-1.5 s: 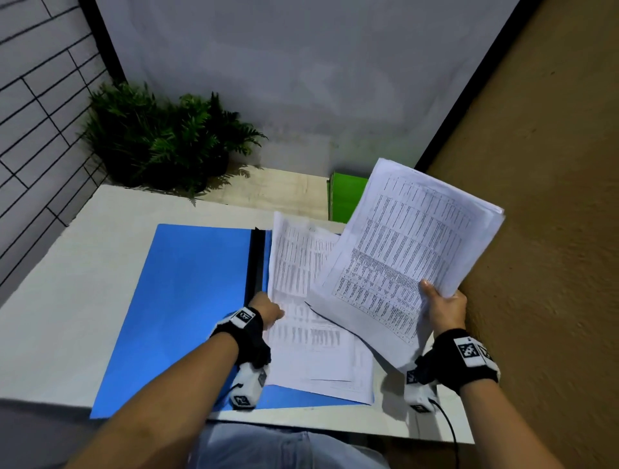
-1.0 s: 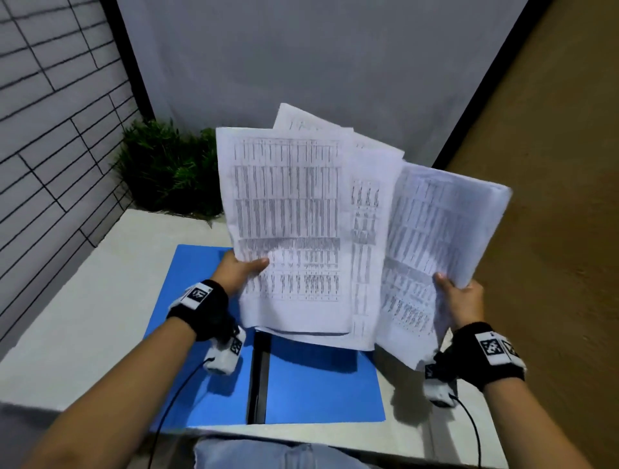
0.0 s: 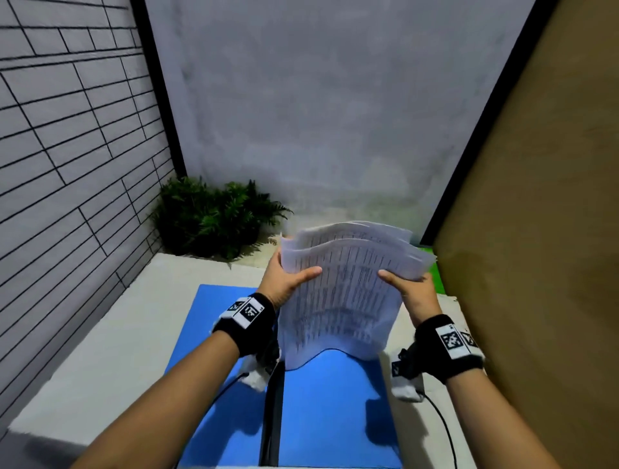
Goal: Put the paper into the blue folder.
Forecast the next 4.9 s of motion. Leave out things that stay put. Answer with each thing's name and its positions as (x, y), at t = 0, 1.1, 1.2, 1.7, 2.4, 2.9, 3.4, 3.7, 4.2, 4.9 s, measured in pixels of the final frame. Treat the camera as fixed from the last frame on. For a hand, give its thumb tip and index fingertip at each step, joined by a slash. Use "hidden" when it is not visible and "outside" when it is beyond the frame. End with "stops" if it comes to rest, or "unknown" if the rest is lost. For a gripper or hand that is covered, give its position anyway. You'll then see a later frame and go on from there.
stack of printed paper sheets: (343, 292) (340, 300) (342, 301) (347, 277) (350, 286) (349, 289) (355, 303) (356, 293) (354, 300) (349, 302)
left hand: (324, 269)/(304, 247) (322, 279)/(312, 258) (320, 279)/(311, 259) (318, 259)/(304, 249) (308, 255)/(310, 257) (318, 250)/(318, 240) (328, 274)/(326, 249) (328, 255)/(319, 237) (320, 266)/(325, 250) (328, 274)/(320, 254)
right hand: (378, 272)/(386, 255) (359, 273)/(362, 229) (390, 264)/(397, 250) (376, 273)/(384, 267) (389, 261)/(396, 252) (387, 265)/(394, 262) (403, 278)/(397, 259) (399, 262)/(401, 250) (393, 271)/(398, 264) (390, 237)/(417, 199)

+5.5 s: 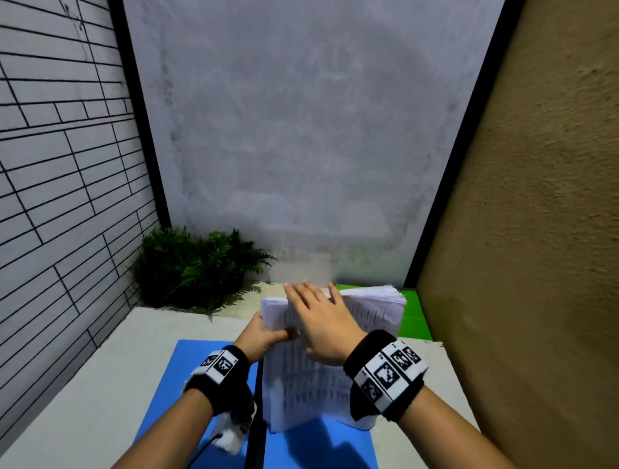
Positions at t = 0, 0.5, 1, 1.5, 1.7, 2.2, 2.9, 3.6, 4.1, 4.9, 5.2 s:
stack of printed paper sheets: (322, 360) (328, 358) (333, 340) (338, 357) (339, 354) (324, 356) (307, 373) (313, 368) (304, 368) (340, 374) (332, 388)
left hand: (303, 338)/(295, 311) (308, 326)/(299, 309) (308, 326)/(303, 301) (307, 324)/(301, 307) (309, 321)/(299, 303) (289, 326)/(290, 318) (266, 326)/(273, 318) (279, 319)/(280, 318) (265, 327)/(266, 316) (281, 374)/(280, 369) (276, 376)/(268, 370)
right hand: (300, 328)/(286, 271) (372, 326)/(372, 315) (358, 311)/(368, 303) (380, 329)/(380, 319) (371, 328)/(379, 312) (344, 320)/(340, 314) (380, 364)/(394, 361) (354, 358)/(370, 362) (393, 361)/(400, 378) (385, 391)/(389, 379) (385, 401)/(393, 399)

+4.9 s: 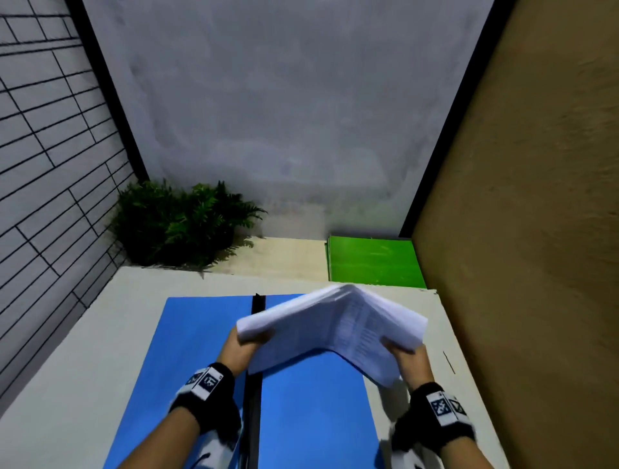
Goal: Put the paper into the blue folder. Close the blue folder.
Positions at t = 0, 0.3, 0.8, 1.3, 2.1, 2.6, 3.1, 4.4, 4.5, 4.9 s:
stack of printed paper sheets: (336, 327) (328, 340) (318, 320) (314, 307) (327, 323) (322, 321) (318, 322) (330, 372) (329, 375) (308, 371)
blue folder with black spine: (253, 382) (253, 382) (253, 382) (253, 382) (253, 382) (253, 382) (253, 382) (253, 382) (253, 382) (233, 379)
left hand: (275, 329)/(274, 324) (271, 330)/(262, 325) (299, 297)/(298, 286) (275, 277)/(263, 269) (297, 310)/(304, 275) (289, 265)/(292, 254) (293, 294)/(305, 260) (208, 377)/(204, 361) (178, 399)/(155, 381) (156, 417)/(124, 402)
right hand: (382, 340)/(386, 329) (381, 349)/(389, 347) (338, 274)/(339, 266) (353, 281)/(357, 269) (381, 295)/(380, 280) (373, 272)/(370, 271) (376, 300)/(360, 272) (362, 363)/(367, 368) (361, 368)/(366, 372) (338, 362)/(348, 361)

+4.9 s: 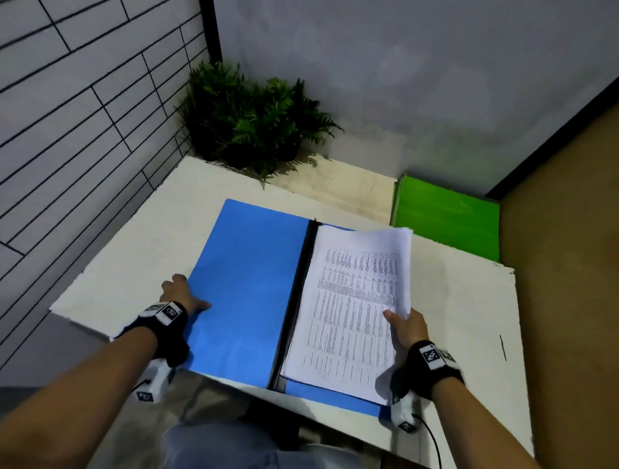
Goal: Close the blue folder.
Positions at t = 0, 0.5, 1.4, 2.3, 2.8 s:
blue folder with black spine: (290, 306) (274, 295) (349, 315) (349, 313) (398, 301)
left hand: (209, 307)/(183, 286) (208, 272)/(207, 255) (327, 322)/(309, 280) (306, 310)/(292, 276) (354, 302)/(353, 272)
right hand: (386, 311)/(394, 313) (375, 311)/(388, 311) (376, 315)/(401, 322) (387, 316)/(391, 316) (448, 319)/(455, 315)

